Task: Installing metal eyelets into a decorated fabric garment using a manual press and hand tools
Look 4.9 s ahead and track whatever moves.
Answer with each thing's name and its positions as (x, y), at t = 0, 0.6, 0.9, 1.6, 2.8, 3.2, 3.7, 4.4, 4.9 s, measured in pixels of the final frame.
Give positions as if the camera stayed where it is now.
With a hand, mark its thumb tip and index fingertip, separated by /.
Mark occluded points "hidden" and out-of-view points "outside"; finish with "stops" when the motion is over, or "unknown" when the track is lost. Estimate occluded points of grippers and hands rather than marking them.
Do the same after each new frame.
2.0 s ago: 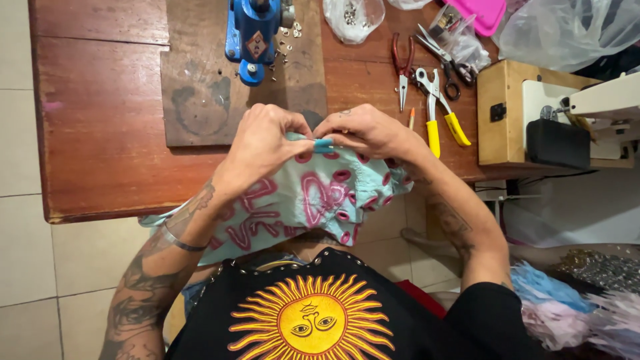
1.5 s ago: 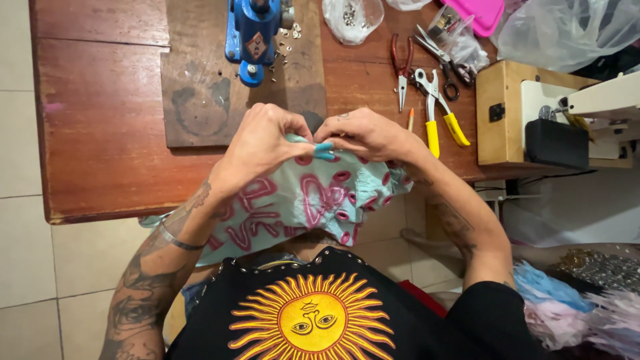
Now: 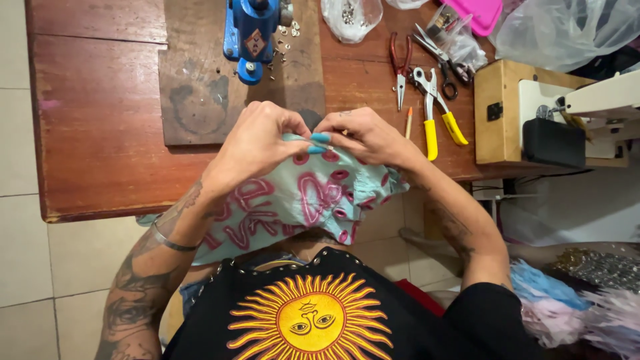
left hand: (311, 149)/(305, 147) (313, 147)/(300, 146) (312, 149)/(303, 145) (318, 150)/(303, 147) (315, 151)/(308, 149) (310, 146)/(312, 150) (310, 142)/(306, 140) (307, 126)/(300, 128) (299, 121)/(293, 126)
right hand: (323, 135)/(315, 137) (323, 138)/(316, 141) (323, 139)/(316, 141) (321, 137)/(317, 138) (324, 143)/(317, 147) (327, 139)/(322, 140) (323, 142)/(326, 151) (318, 136)/(320, 145) (315, 130)/(312, 139)

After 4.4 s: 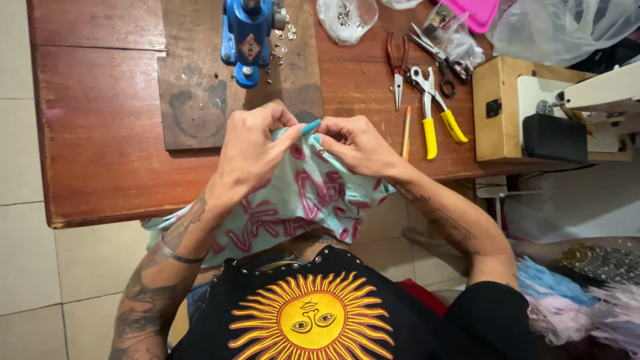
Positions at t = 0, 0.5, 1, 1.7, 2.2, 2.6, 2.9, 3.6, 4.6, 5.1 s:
mint garment with pink lettering and eyelets: (295, 198) (293, 197) (294, 192) (300, 184) (302, 184) (299, 187) (300, 188) (296, 191) (293, 197) (297, 198)
left hand: (303, 130)/(296, 132) (295, 125)/(290, 130) (311, 157)/(302, 162) (297, 147)/(288, 155) (305, 142)/(293, 153) (306, 143)/(292, 155) (304, 147)/(292, 157) (307, 150)/(293, 166) (306, 160)/(296, 172) (309, 161)/(299, 173)
right hand: (315, 139)/(317, 148) (311, 134)/(309, 143) (306, 140)/(312, 147) (361, 17)/(366, 19) (345, 17)/(352, 14) (348, 9)/(357, 7) (343, 28)/(352, 16) (369, 13)/(363, 12) (346, 15)/(357, 13) (344, 13)/(359, 5)

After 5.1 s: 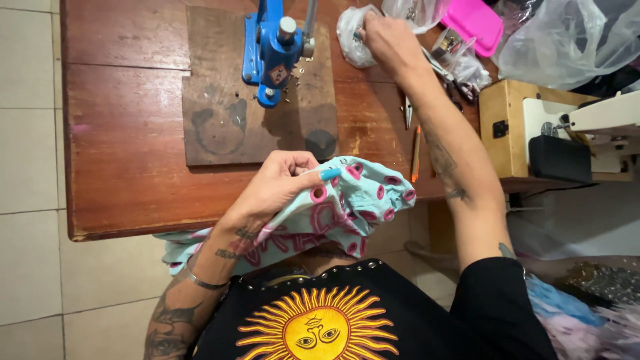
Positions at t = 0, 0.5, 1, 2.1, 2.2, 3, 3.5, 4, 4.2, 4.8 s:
mint garment with pink lettering and eyelets: (320, 213) (319, 209) (316, 211) (307, 214) (310, 216) (313, 216) (313, 215) (318, 208) (321, 207) (242, 230)
small silver eyelet piece: hidden hidden hidden (311, 130) (311, 130) (329, 141) (343, 150) (322, 165) (323, 167) (319, 170)
left hand: (332, 177)/(322, 189) (327, 174)/(319, 185) (324, 176)/(318, 180) (318, 190)/(313, 194) (319, 192)/(314, 195) (327, 192)/(321, 197) (325, 181)/(322, 189) (324, 170)/(317, 182) (324, 170)/(315, 183) (316, 174)/(308, 186)
right hand: (359, 34)/(374, 28) (375, 32)/(374, 22) (318, 124)/(309, 121) (325, 132)/(325, 127) (331, 124)/(336, 120) (327, 125)/(340, 136) (341, 153)/(343, 154) (328, 163)/(332, 166) (329, 164)/(329, 170) (328, 174)/(328, 178)

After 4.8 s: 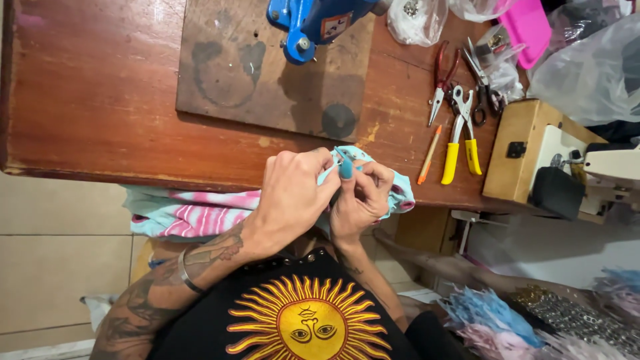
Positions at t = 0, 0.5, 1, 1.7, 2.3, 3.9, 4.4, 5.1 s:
mint garment with pink lettering and eyelets: (235, 210) (240, 209) (233, 209) (322, 199) (320, 206) (278, 147) (288, 147) (269, 146)
metal lever of the blue hand press: outside outside outside outside outside outside outside (440, 36)
left hand: (336, 166)/(324, 177) (337, 171)/(324, 179) (340, 170)/(327, 180) (336, 169)/(325, 175) (337, 175)/(334, 179) (277, 39)/(267, 42) (270, 40)/(262, 44) (275, 36)/(264, 40)
right hand: (345, 167)/(344, 171) (345, 174)/(338, 177) (346, 173)/(338, 178) (344, 168)/(340, 177) (367, 155)/(351, 161) (334, 36)/(335, 61) outside unknown

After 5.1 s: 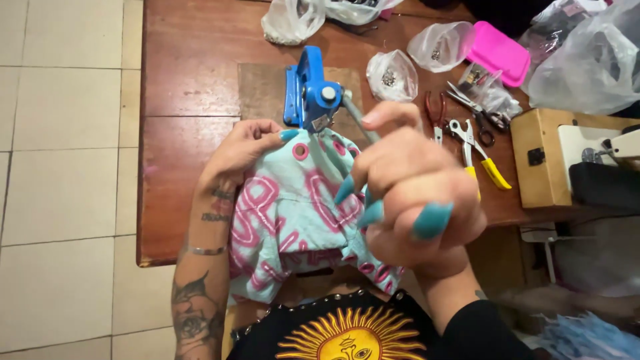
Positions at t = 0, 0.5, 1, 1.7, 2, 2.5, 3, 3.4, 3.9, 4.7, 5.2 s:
mint garment with pink lettering and eyelets: (302, 210) (296, 216) (313, 219) (324, 234) (337, 263) (324, 302) (339, 275) (342, 241) stops
metal lever of the blue hand press: (362, 122) (347, 147) (351, 64) (351, 64) (351, 64) hidden hidden hidden hidden hidden hidden
left hand: (289, 138)/(283, 142) (285, 140)/(281, 143) (286, 139)/(282, 139) (302, 178)/(297, 179) (288, 256)/(281, 264) (224, 286)/(224, 287) (224, 237)/(204, 234) (253, 190)/(237, 187) (343, 208)/(332, 200) (356, 222)/(326, 204) (349, 210)/(328, 203)
right hand: (416, 214)/(385, 223) (363, 273)/(349, 261) unknown

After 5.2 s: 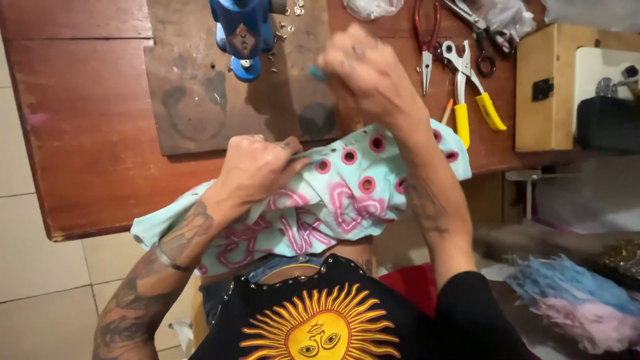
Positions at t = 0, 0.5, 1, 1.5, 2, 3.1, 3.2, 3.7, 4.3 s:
mint garment with pink lettering and eyelets: (310, 202) (313, 208) (323, 212) (318, 214) (317, 218) (313, 220) stops
left hand: (314, 164)/(288, 155) (313, 163)/(314, 155) (328, 172)/(318, 166) (328, 169)/(319, 163) (326, 168)/(317, 164) stops
right hand: (325, 63)/(330, 69) (347, 139)/(344, 133) (343, 147)/(342, 148) (337, 159)/(334, 162) (339, 164)/(334, 164) stops

